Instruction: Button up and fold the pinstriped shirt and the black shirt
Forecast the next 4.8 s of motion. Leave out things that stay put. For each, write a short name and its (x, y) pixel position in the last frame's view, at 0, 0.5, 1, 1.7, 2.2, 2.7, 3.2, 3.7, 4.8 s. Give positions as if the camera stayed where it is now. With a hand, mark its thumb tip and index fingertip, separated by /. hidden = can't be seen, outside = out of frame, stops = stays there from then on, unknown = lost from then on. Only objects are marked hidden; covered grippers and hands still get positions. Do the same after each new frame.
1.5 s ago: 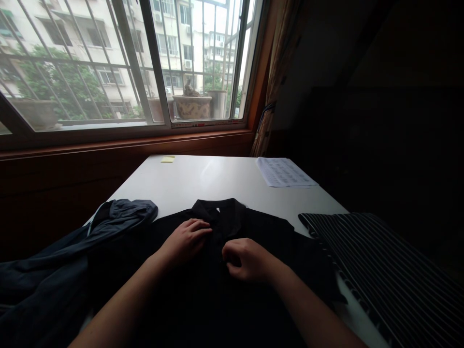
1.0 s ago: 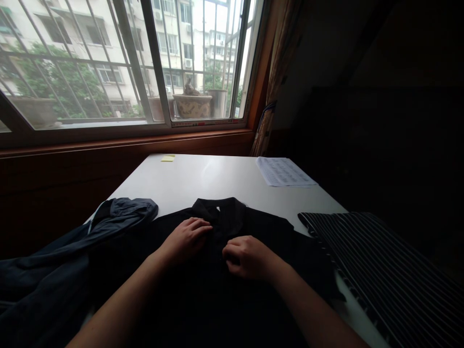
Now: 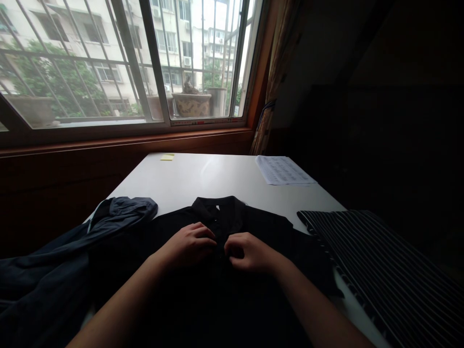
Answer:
left hand: (211, 250)/(218, 247) (218, 261)/(222, 258) (219, 260)/(217, 262) (219, 257)/(214, 260) (223, 257)/(214, 263) (223, 258)/(215, 265) (223, 257)/(214, 265) (221, 258)/(218, 262) (221, 258)/(221, 259)
right hand: (235, 260)/(228, 259) (233, 256)/(227, 255) (233, 255)/(228, 254) (235, 255)/(234, 256) (236, 255)/(235, 256) (234, 257)/(235, 252) (229, 255)/(232, 257) (227, 255)/(226, 254) (227, 264)/(225, 253)

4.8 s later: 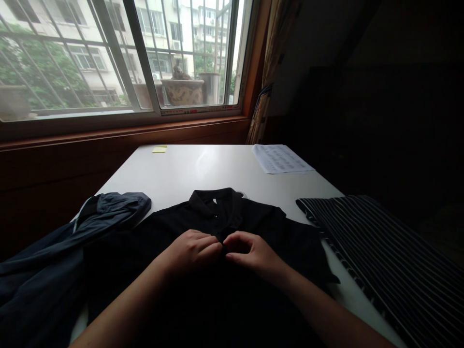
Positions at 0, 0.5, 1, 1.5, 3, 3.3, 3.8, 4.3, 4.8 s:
left hand: (219, 251)/(219, 252) (218, 252)/(219, 255) (217, 254)/(224, 252) (218, 256)/(220, 256) (220, 261)/(222, 257) (218, 258)/(213, 262) (220, 254)/(210, 260) (222, 256)/(211, 265) (222, 254)/(211, 264)
right hand: (226, 257)/(224, 246) (226, 258)/(223, 247) (226, 260)/(226, 247) (226, 263)/(226, 252) (233, 256)/(227, 257) (234, 253)/(227, 256) (234, 253)/(226, 255) (232, 251)/(230, 254) (229, 254)/(233, 255)

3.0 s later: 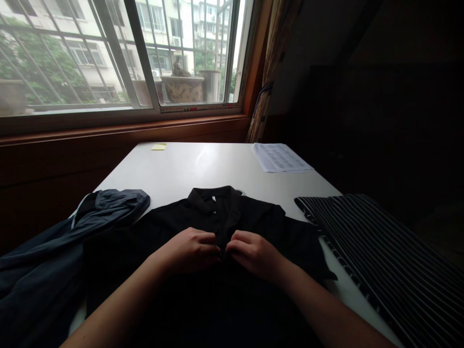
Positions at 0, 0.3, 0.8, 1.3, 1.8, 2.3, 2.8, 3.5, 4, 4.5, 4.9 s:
left hand: (218, 258)/(221, 254) (217, 254)/(211, 258) (219, 250)/(209, 256) (220, 252)/(209, 261) (220, 251)/(209, 260) (218, 248)/(209, 257) (218, 252)/(222, 250) (219, 253)/(219, 252) stops

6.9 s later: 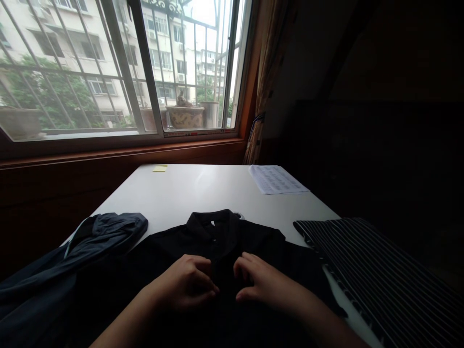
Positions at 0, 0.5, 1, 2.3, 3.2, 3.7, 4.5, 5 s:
black polo shirt: (212, 286) (212, 286) (212, 286) (212, 286) (214, 298) stops
left hand: (214, 297)/(221, 296) (215, 299)/(221, 296) (214, 297)/(221, 297) (218, 290)/(222, 290) (211, 266)/(217, 259) (207, 260)/(214, 259) (212, 266)/(219, 259) (213, 265)/(220, 261)
right hand: (241, 304)/(239, 280) (241, 303)/(239, 280) (242, 304)/(239, 281) (242, 306)/(240, 281) (235, 272)/(235, 272) (235, 273)/(222, 251) (237, 267)/(229, 266) (237, 267)/(231, 267)

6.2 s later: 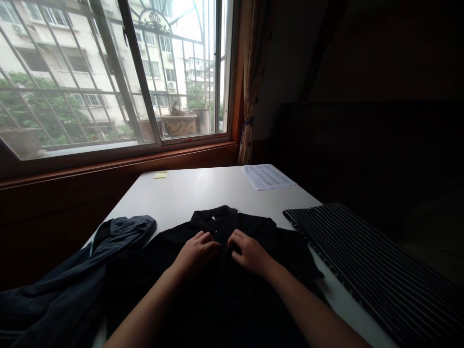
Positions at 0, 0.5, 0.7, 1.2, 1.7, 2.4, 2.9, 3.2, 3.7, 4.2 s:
black polo shirt: (217, 281) (217, 272) stops

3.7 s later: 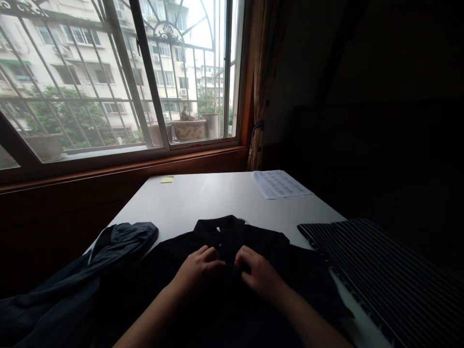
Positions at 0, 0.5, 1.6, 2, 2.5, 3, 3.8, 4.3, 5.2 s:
black polo shirt: (220, 291) (219, 292) (219, 294) (219, 295) (220, 295) (221, 297) stops
right hand: (247, 273)/(240, 270) (246, 272)/(239, 270) (245, 267)/(237, 265) (243, 265)/(236, 263) (242, 260)/(235, 259) (241, 260)/(234, 261) (236, 266)/(230, 269) (240, 266)/(242, 261) (231, 273)/(231, 275)

